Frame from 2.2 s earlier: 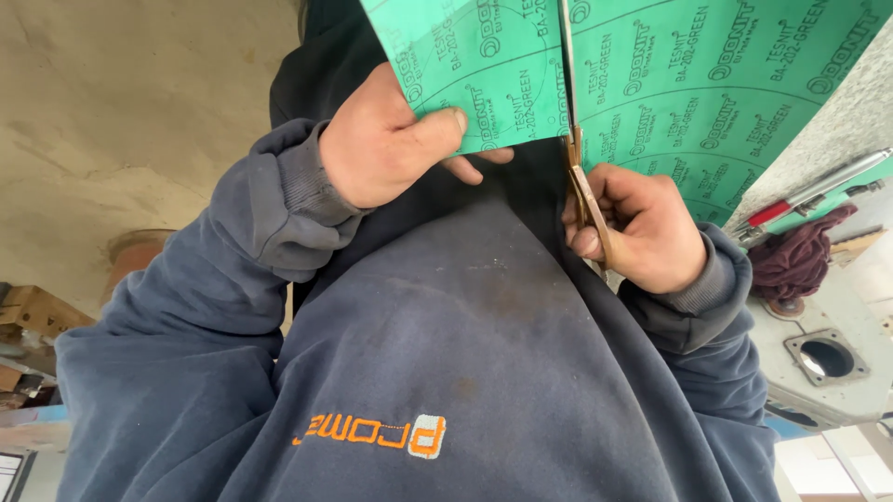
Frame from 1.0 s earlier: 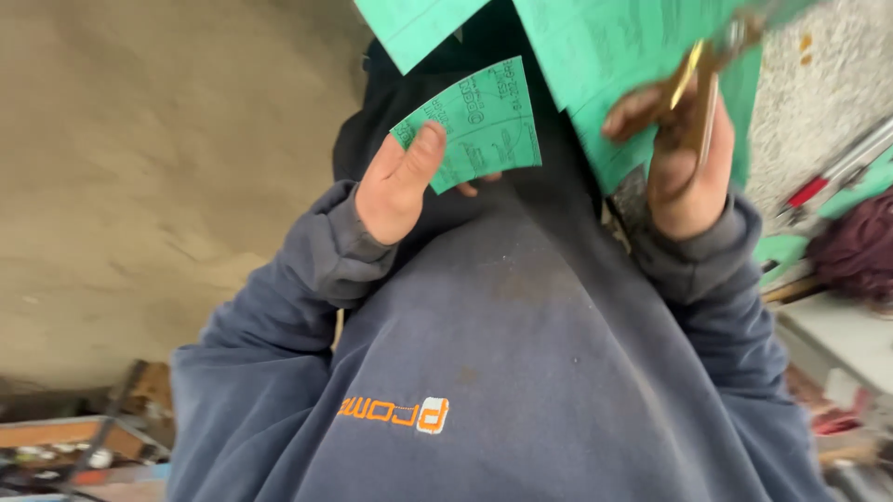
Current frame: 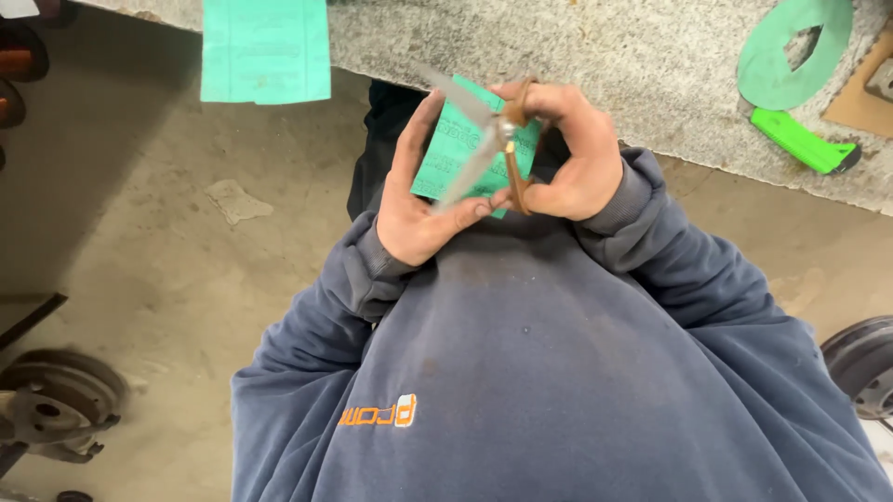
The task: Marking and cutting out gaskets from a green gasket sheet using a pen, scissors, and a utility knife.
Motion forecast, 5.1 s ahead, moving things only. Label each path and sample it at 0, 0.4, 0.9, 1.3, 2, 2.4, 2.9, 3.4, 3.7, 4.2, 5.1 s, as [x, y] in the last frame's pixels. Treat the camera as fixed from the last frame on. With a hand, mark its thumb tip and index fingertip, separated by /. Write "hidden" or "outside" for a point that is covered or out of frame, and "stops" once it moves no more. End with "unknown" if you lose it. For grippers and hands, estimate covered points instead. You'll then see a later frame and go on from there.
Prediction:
brass-handled scissors: [502, 128] [513, 144] [558, 96] [544, 80] [575, 78] stops
small square green gasket piece: [472, 151] [480, 180] [458, 102] [472, 107] [495, 94] [468, 80] [460, 84] [458, 84] [453, 86] [452, 86] [483, 95]
bright green utility knife: [805, 142] [805, 142] [805, 142] [805, 142] [718, 152] [476, 58] [446, 50] [460, 67] [472, 77] [473, 86] [480, 73]
left hand: [485, 210]/[436, 106] [484, 249]/[460, 114] [473, 160]/[434, 57] [475, 150]/[467, 70] [484, 134]/[467, 75] [467, 130]/[446, 39] [451, 136]/[441, 49] [444, 131]/[436, 48] [444, 129]/[430, 46] [440, 125]/[427, 52] [474, 131]/[464, 68]
right hand: [498, 195]/[524, 106] [528, 222]/[529, 135] [566, 162]/[593, 142] [562, 138]/[584, 119] [690, 185]/[700, 171] [509, 147]/[473, 97] [508, 141]/[461, 95] [510, 154]/[472, 105] [513, 159]/[479, 110] [520, 164]/[486, 111] [525, 156]/[500, 105]

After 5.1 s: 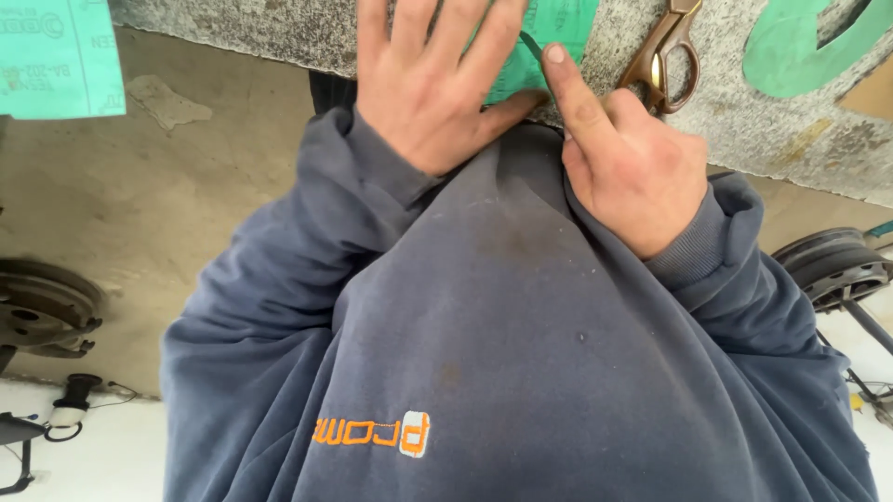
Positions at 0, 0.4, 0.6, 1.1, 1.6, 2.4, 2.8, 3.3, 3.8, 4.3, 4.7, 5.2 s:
small square green gasket piece: [533, 39] [550, 37] [550, 35] [543, 29] [535, 20] [480, 48] [483, 51] [479, 41] [478, 36] [484, 33] [518, 25] [542, 23]
bright green utility knife: [561, 95] [583, 87] [594, 94] [605, 111] [606, 117] [544, 92] [540, 87] [566, 98] [564, 103] [552, 87] [558, 68] [590, 75]
left hand: [510, 90]/outside [499, 93]/outside [498, 93]/outside [499, 92]/outside [493, 82]/outside [435, 78]/outside [456, 90]/outside [461, 81]/outside [455, 79]/outside [467, 75]/outside [484, 98]/outside [505, 90]/outside
right hand: [576, 132]/[558, 61] [584, 120]/[556, 51] [578, 118]/[549, 45] [576, 133]/[548, 56] [587, 145]/[558, 69] [570, 125]/[526, 56] [565, 120]/[518, 55] [559, 130]/[510, 53] [571, 138]/[528, 65] [583, 128]/[562, 57] [581, 118]/[565, 42] [584, 115]/[564, 37]

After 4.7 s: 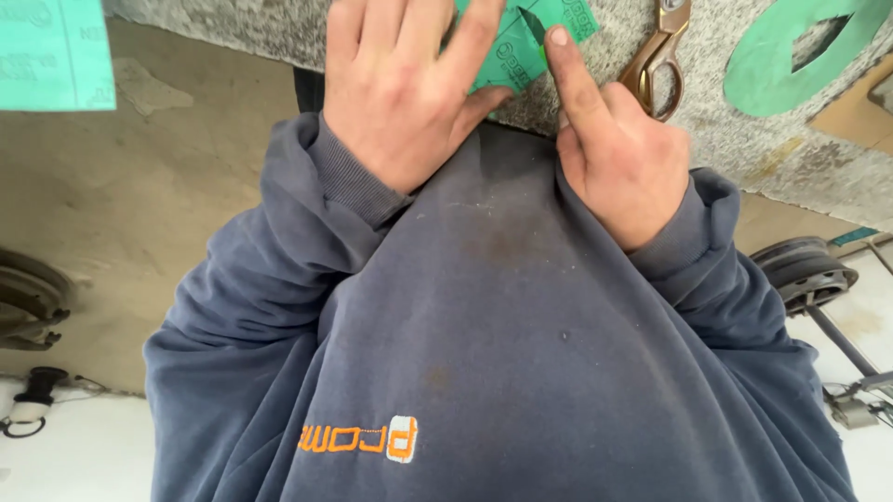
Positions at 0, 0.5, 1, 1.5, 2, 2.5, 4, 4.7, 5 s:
small square green gasket piece: [516, 28] [540, 27] [541, 26] [536, 23] [531, 15] [540, 19] [521, 12] [536, 18] [539, 14]
bright green utility knife: [555, 72] [579, 82] [604, 116] [596, 112] [593, 78] [590, 51] [580, 49] [602, 84] [606, 92]
left hand: [480, 100]/outside [501, 93]/[505, 2] [508, 88]/outside [509, 83]/outside [474, 92]/outside [498, 79]/[528, 11] [495, 60]/outside [487, 62]/outside [483, 64]/outside
right hand: [576, 122]/[563, 47] [579, 120]/[562, 42] [579, 135]/[564, 50] [581, 141]/[566, 58] [613, 130]/[623, 59] [600, 105]/[594, 22] [599, 105]/[595, 29] [584, 108]/[568, 25] [583, 120]/[569, 40]

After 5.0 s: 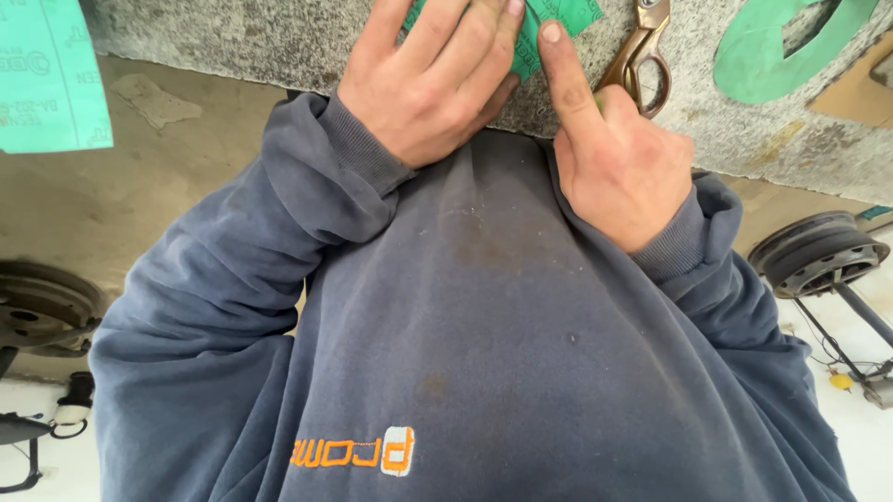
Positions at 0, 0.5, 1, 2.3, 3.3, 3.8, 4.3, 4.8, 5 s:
small square green gasket piece: [519, 20] [514, 23] [480, 48] [528, 104] [521, 102] [718, 136] [661, 134] [666, 73] [574, 152]
bright green utility knife: [592, 95] [593, 107] [760, 30] outside outside outside outside outside hidden
left hand: [467, 71]/[495, 5] [466, 74]/[494, 11] [427, 89]/[410, 2] [497, 114]/[506, 75] [509, 107]/[502, 65] [416, 74]/[416, 61] [438, 79]/[421, 73] unknown
right hand: [570, 124]/[550, 45] [570, 133]/[560, 53] [738, 30]/outside [590, 98]/[582, 75] [572, 108]/[581, 85] [731, 165]/[862, 126] [682, 165]/[703, 149] [689, 122]/[704, 104] [588, 187]/[661, 146]

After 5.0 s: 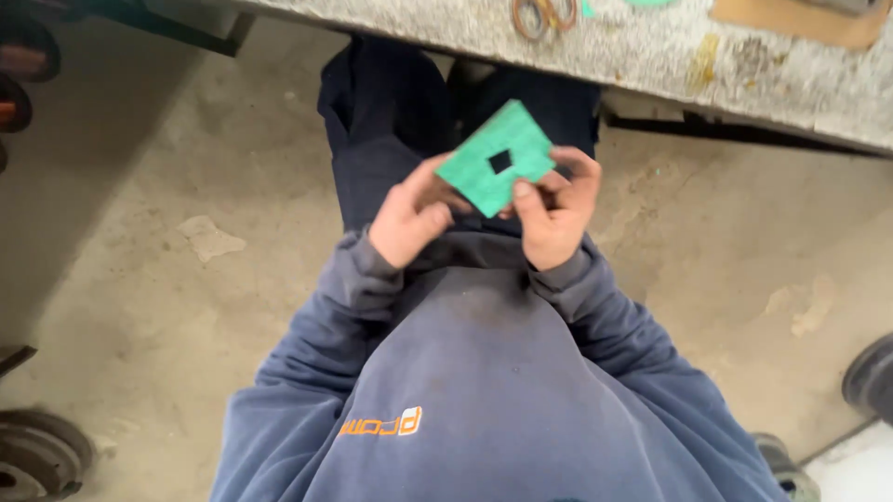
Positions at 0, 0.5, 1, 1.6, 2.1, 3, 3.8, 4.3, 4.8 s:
brass-handled scissors: [541, 14] [541, 14] [519, 1] [489, 237] [466, 204] [466, 190] stops
small square green gasket piece: [500, 160] [456, 161] [433, 155] [402, 111] [408, 123] [447, 158] stops
left hand: [443, 201]/[457, 151] [418, 168]/[442, 158] [393, 162]/[416, 151] [379, 138]/[386, 125] [390, 150]/[384, 126] [418, 156]/[425, 172] [424, 160]/[417, 185] stops
right hand: [520, 186]/[555, 152] [525, 155]/[522, 108] outside [516, 295]/[519, 282] [489, 270]/[490, 246] [489, 257]/[482, 231] [479, 258]/[474, 223] [488, 260]/[474, 218] [491, 261]/[479, 224]

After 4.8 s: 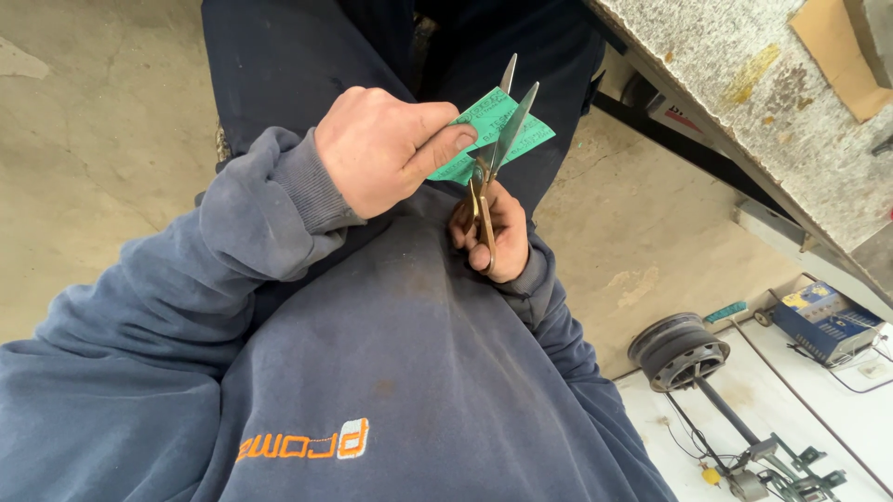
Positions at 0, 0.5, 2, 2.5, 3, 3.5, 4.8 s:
brass-handled scissors: [481, 176] [481, 178] [495, 173] [495, 177] [501, 187] [507, 200] [502, 193]
small square green gasket piece: [486, 139] [483, 142] [482, 149] [474, 154] [464, 157] [461, 163] [440, 158]
left hand: [468, 135]/[442, 148] [468, 136]/[440, 147] [471, 137]/[467, 139] [467, 140]/[459, 141] [463, 146]/[450, 145] [457, 155]/[441, 156] [430, 185]/[446, 157]
right hand: [481, 262]/[463, 204] [481, 261]/[467, 214] [493, 262]/[475, 205] [497, 269]/[479, 215] [507, 275]/[486, 222] [518, 283]/[498, 231] [521, 282]/[482, 233]

